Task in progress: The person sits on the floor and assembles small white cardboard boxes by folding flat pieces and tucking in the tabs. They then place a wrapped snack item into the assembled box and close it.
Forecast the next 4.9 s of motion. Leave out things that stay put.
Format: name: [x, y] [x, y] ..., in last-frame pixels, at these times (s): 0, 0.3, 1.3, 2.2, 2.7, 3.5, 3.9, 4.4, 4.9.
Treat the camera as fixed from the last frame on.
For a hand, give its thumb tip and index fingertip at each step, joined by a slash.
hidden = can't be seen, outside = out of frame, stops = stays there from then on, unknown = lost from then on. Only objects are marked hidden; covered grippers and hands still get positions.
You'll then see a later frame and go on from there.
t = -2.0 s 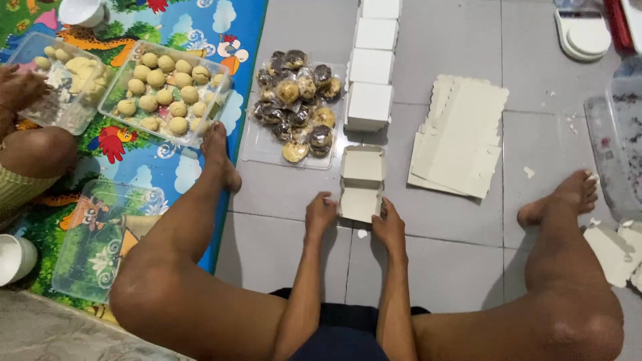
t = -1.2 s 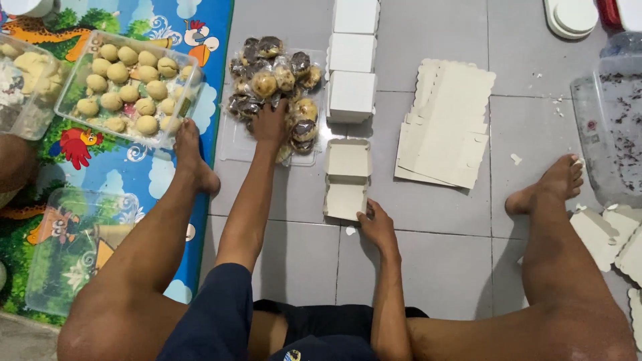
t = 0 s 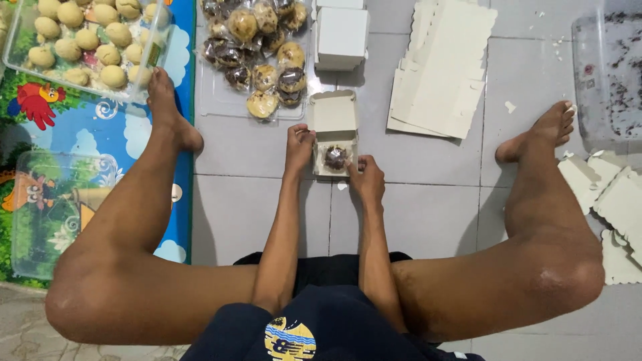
small white cardboard box: [334, 136] [337, 138] [336, 162] [336, 151] [339, 148] [342, 29] outside outside outside
left hand: [313, 132]/[305, 126] [314, 128]/[311, 120] [322, 162]/[315, 167] [319, 155]/[305, 154] [321, 156]/[319, 148] [322, 153]/[318, 141] [330, 149]/[322, 138] stops
right hand: [348, 164]/[357, 161] [349, 162]/[358, 161] [354, 157]/[360, 160] [354, 152]/[360, 152] [350, 151]/[359, 146] [360, 31]/[370, 33] outside outside outside

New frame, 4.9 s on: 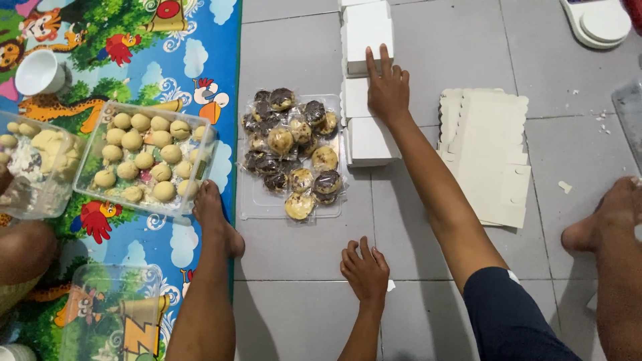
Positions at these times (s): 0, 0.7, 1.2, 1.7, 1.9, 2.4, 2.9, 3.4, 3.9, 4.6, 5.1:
scalloped cardboard box blank: [488, 160] [494, 163] [494, 180] [426, 243] [414, 233] [383, 233] [380, 229] stops
left hand: [372, 250]/[363, 239] [374, 253]/[366, 244] [373, 256]/[366, 246] [361, 270]/[379, 239] [368, 289]/[356, 256] [364, 275]/[353, 262] [395, 276]/[362, 261] [405, 280]/[398, 272] [402, 278]/[401, 273] [403, 268]/[401, 265] [402, 270]/[402, 264]
right hand: [379, 86]/[369, 49] [485, 199]/[524, 196] [526, 203]/[538, 203] [455, 264]/[475, 244] [452, 289]/[473, 262] [406, 273]/[413, 263] [412, 263]/[409, 264] [404, 268]/[401, 271] [416, 262]/[420, 259] [409, 262]/[409, 263] [407, 264]/[405, 265]

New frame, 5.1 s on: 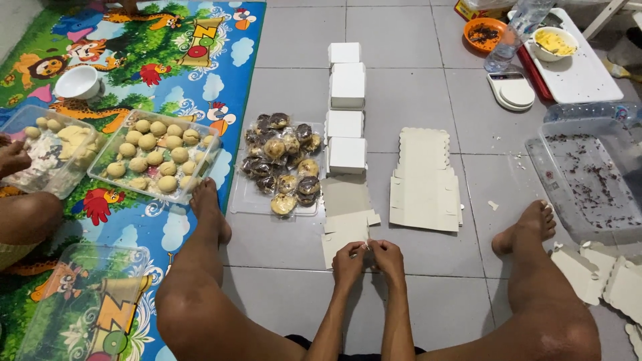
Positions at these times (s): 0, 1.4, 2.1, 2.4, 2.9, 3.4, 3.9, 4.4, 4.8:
scalloped cardboard box blank: [347, 221] [348, 220] [360, 225] [351, 247] [358, 247] [356, 244] [356, 243] [345, 232] [369, 232]
left hand: [364, 247]/[365, 245] [360, 245]/[363, 240] [363, 252]/[366, 246] [364, 252]/[367, 245] [371, 251]/[371, 235] [370, 252]/[371, 237] [371, 247]/[366, 229] [356, 235]/[358, 227] [366, 245]/[359, 218]
right hand: [369, 244]/[368, 248] [370, 243]/[368, 243] [361, 260]/[363, 243] [543, 205]/[546, 208] [559, 233]/[567, 224] [550, 240]/[560, 227] [574, 250]/[575, 231] [374, 253]/[378, 237] [409, 248]/[406, 243]

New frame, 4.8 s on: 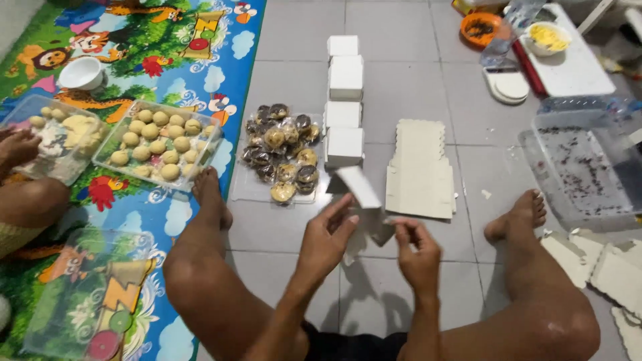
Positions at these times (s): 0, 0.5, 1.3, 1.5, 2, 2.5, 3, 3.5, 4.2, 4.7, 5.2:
scalloped cardboard box blank: [359, 209] [387, 204] [352, 190] [349, 163] [380, 199] [351, 167] [348, 160] [344, 166] [354, 160] [343, 188] [356, 189]
left hand: [356, 220]/[350, 196] [358, 191]/[347, 197] [359, 179]/[353, 188] [365, 174]/[357, 181] [356, 175]/[350, 169] [358, 144]/[355, 137] [348, 137]/[346, 130] [347, 139]/[346, 137] [348, 147]/[355, 136] [353, 154]/[360, 146] [354, 160]/[352, 144]
right hand: [398, 226]/[395, 222] [395, 172]/[392, 164] [385, 173]/[386, 162] [388, 165]/[389, 162] [389, 152]/[390, 164] [371, 141]/[375, 144] [365, 133]/[369, 137] [356, 136]/[364, 141] [356, 143]/[364, 148] [378, 135]/[363, 162] [361, 166]/[356, 122]

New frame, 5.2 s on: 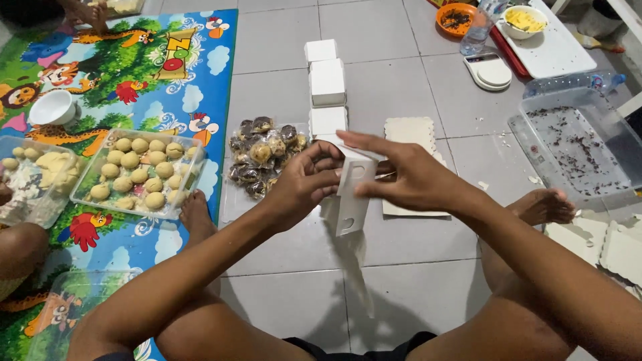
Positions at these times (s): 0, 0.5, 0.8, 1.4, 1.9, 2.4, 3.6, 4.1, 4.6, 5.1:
scalloped cardboard box blank: [349, 206] [342, 192] [364, 165] [381, 135] [359, 126] [348, 122] [314, 156] [302, 162] [298, 143] [307, 151]
left hand: [343, 173]/[340, 156] [356, 177]/[362, 167] [360, 204]/[361, 205] [334, 136]/[313, 132] [320, 162]/[329, 115] [308, 128]/[304, 126] [352, 172]/[345, 165] [320, 163]/[320, 160] [336, 172]/[332, 171] [338, 171]/[337, 174]
right hand: [352, 182]/[341, 134] [358, 165]/[356, 119] [405, 109]/[388, 107] [411, 153]/[409, 99] [403, 154]/[383, 88] [392, 175]/[363, 116] [345, 182]/[350, 157] [344, 171]/[350, 169] [345, 166]/[348, 168] [351, 166]/[352, 168]

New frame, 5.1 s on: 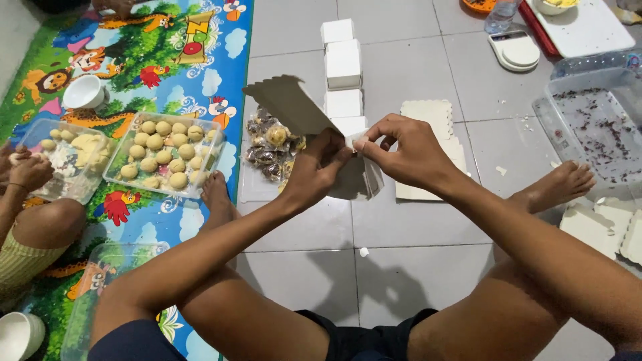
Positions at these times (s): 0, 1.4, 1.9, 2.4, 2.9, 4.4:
scalloped cardboard box blank: [319, 130] [324, 129] [329, 128] [318, 170] [300, 104] [341, 153]
left hand: [349, 150]/[348, 153] [362, 142]/[362, 139] [352, 136]/[363, 137] [343, 145]/[338, 134] [327, 147]/[327, 137] [352, 138]/[354, 138]
right hand: [362, 144]/[363, 147] [360, 135]/[369, 133] [360, 146]/[367, 121] [359, 165]/[351, 133] [366, 152]/[355, 155] [370, 127]/[371, 132]

